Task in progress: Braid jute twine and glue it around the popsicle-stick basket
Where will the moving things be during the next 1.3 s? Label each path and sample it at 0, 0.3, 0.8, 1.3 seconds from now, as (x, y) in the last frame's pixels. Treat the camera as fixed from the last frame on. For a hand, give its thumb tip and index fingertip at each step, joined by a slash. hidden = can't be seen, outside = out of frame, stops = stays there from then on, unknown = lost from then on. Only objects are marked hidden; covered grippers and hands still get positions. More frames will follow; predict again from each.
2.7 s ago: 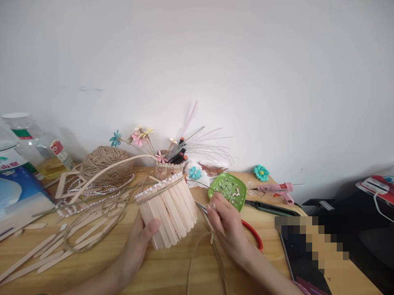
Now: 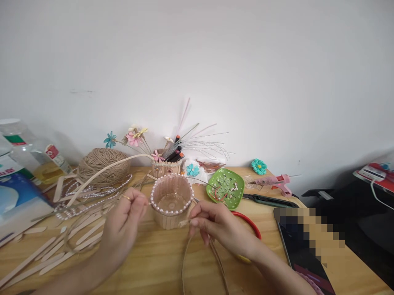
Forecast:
popsicle-stick basket with pearl rim: (172, 202) (172, 202) (173, 219) (175, 223)
braided jute twine: (194, 234) (195, 229) (187, 229) (186, 225)
left hand: (147, 197)/(144, 212) (166, 215)/(170, 205) (172, 224)/(175, 217) (173, 219)/(176, 218)
right hand: (189, 217)/(192, 222) (195, 212)/(191, 213) (186, 223)/(187, 228) (187, 221)/(190, 221)

